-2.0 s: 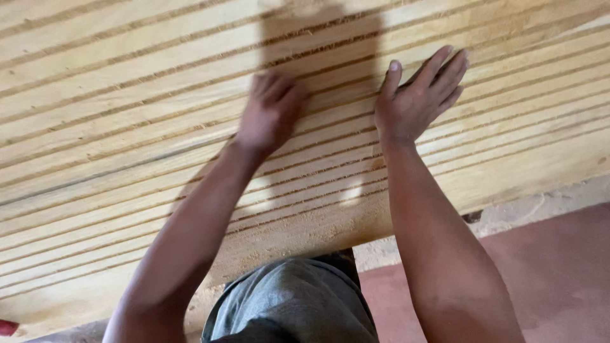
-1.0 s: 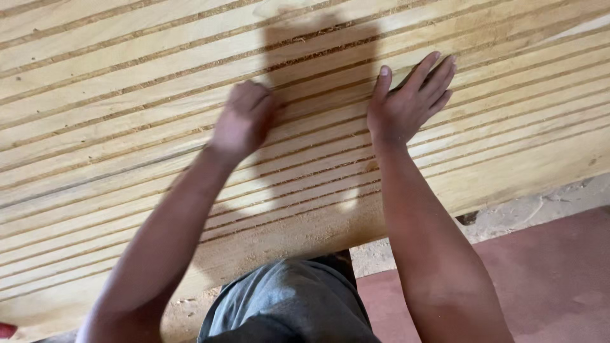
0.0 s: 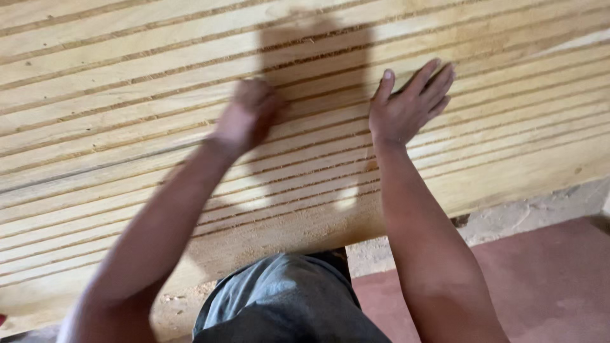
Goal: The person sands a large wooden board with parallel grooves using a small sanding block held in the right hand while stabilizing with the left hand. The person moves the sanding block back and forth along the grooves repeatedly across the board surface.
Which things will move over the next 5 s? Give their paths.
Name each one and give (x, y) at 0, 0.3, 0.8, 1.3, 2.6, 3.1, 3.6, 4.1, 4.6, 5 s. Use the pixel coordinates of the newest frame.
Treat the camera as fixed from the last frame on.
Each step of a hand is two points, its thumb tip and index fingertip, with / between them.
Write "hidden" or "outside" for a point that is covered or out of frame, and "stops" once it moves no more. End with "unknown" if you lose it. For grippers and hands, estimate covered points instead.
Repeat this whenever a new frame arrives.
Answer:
left hand: (279, 107)/(288, 101) (334, 95)/(335, 90) (344, 92)/(348, 86) (350, 79)/(355, 80) (329, 97)/(330, 93) (337, 94)/(338, 88) (342, 91)/(350, 89) (339, 95)/(345, 87) (278, 109)/(283, 102) (265, 109)/(269, 106)

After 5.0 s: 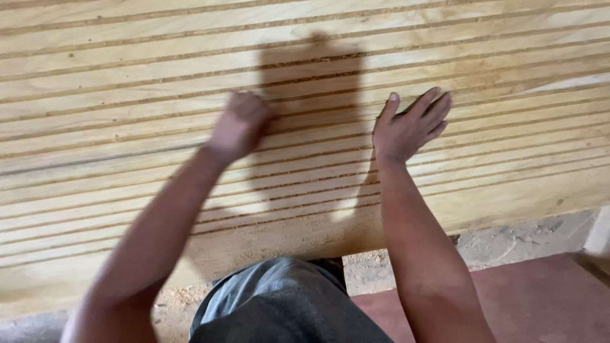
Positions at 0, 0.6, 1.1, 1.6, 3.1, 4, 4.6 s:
left hand: (272, 116)/(276, 113) (305, 120)/(305, 112) (262, 121)/(270, 109) (257, 123)/(260, 116) (305, 128)/(307, 122) (311, 123)/(311, 119) (285, 123)/(297, 115)

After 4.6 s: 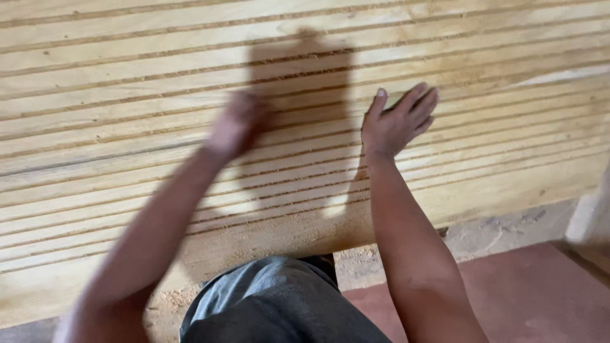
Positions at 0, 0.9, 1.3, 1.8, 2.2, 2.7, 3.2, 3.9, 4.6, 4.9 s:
small dark sanding block: hidden hidden hidden hidden (365, 100) (217, 119) (248, 111) (297, 97) (297, 97) (316, 99)
left hand: (266, 114)/(277, 105) (343, 106)/(346, 103) (328, 110)/(330, 105) (280, 116)/(283, 109) (357, 109)/(358, 106) (213, 122)/(213, 127) (306, 102)/(304, 99) (362, 197)/(358, 187) (286, 116)/(280, 94) (311, 114)/(309, 96)
right hand: (384, 91)/(429, 84) (390, 93)/(425, 82) (390, 96)/(424, 83) (393, 97)/(426, 86) (394, 100)/(428, 88) (398, 102)/(431, 92) (393, 103)/(427, 93) stops

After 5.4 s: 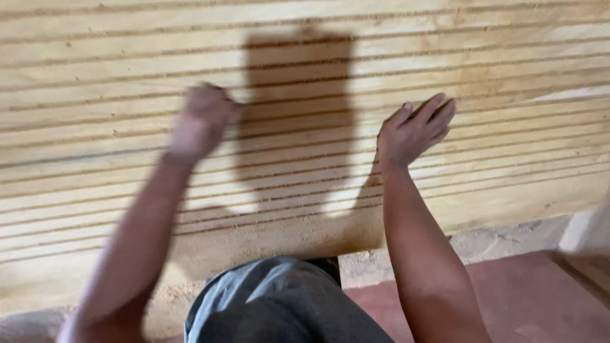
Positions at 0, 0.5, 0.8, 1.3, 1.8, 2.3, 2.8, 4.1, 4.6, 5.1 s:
small dark sanding block: (236, 104) hidden hidden hidden hidden hidden hidden (389, 91) (364, 94) (391, 88)
left hand: (236, 111)/(238, 112) (315, 109)/(323, 96) (342, 104)/(349, 93) (352, 98)/(362, 92) (343, 100)/(354, 95) (355, 95)/(360, 93) (368, 100)/(384, 93) (234, 100)/(190, 83) (232, 97)/(186, 76) (230, 93)/(186, 74)
right hand: (410, 108)/(445, 98) (414, 107)/(449, 100) (410, 102)/(444, 93) (406, 102)/(442, 91) (408, 103)/(444, 91) (412, 101)/(449, 90) (416, 106)/(446, 91) (388, 97)/(396, 85) (372, 92)/(374, 95) (393, 87)/(396, 93)

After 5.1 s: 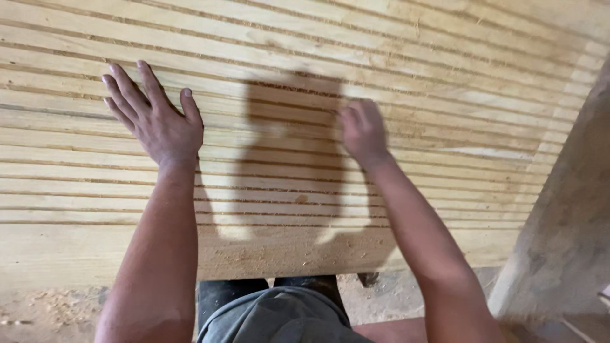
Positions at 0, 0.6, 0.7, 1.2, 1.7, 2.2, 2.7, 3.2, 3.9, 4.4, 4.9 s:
small dark sanding block: (340, 111) (334, 108) (299, 105) (328, 107) (355, 113) (340, 106) (318, 108) (329, 111) (316, 105) (338, 110) (320, 106)
right hand: (343, 110)/(345, 116) (326, 105)/(329, 112) (320, 107)/(321, 114) (340, 112)/(342, 115) (343, 108)/(345, 112) (331, 109)/(334, 112) (333, 110)/(337, 119) (328, 109)/(328, 110) (330, 105)/(325, 111) (328, 105)/(326, 111) (330, 105)/(330, 114)

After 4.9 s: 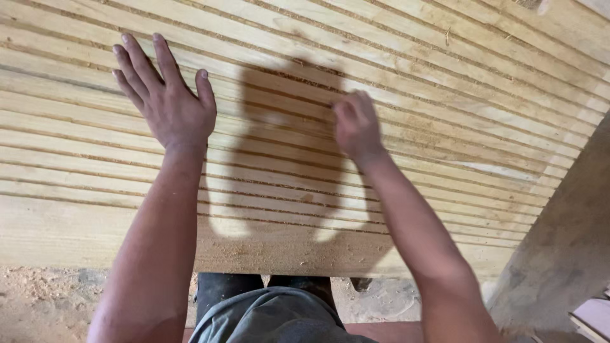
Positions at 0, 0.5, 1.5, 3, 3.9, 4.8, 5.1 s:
small dark sanding block: (334, 105) (314, 93) (324, 101) (360, 109) (327, 105) (340, 112) (254, 76)
right hand: (344, 105)/(343, 114) (327, 100)/(328, 103) (331, 102)/(331, 111) (356, 107)/(360, 112) (325, 101)/(328, 105) (338, 108)/(339, 116) (271, 91)/(266, 91)

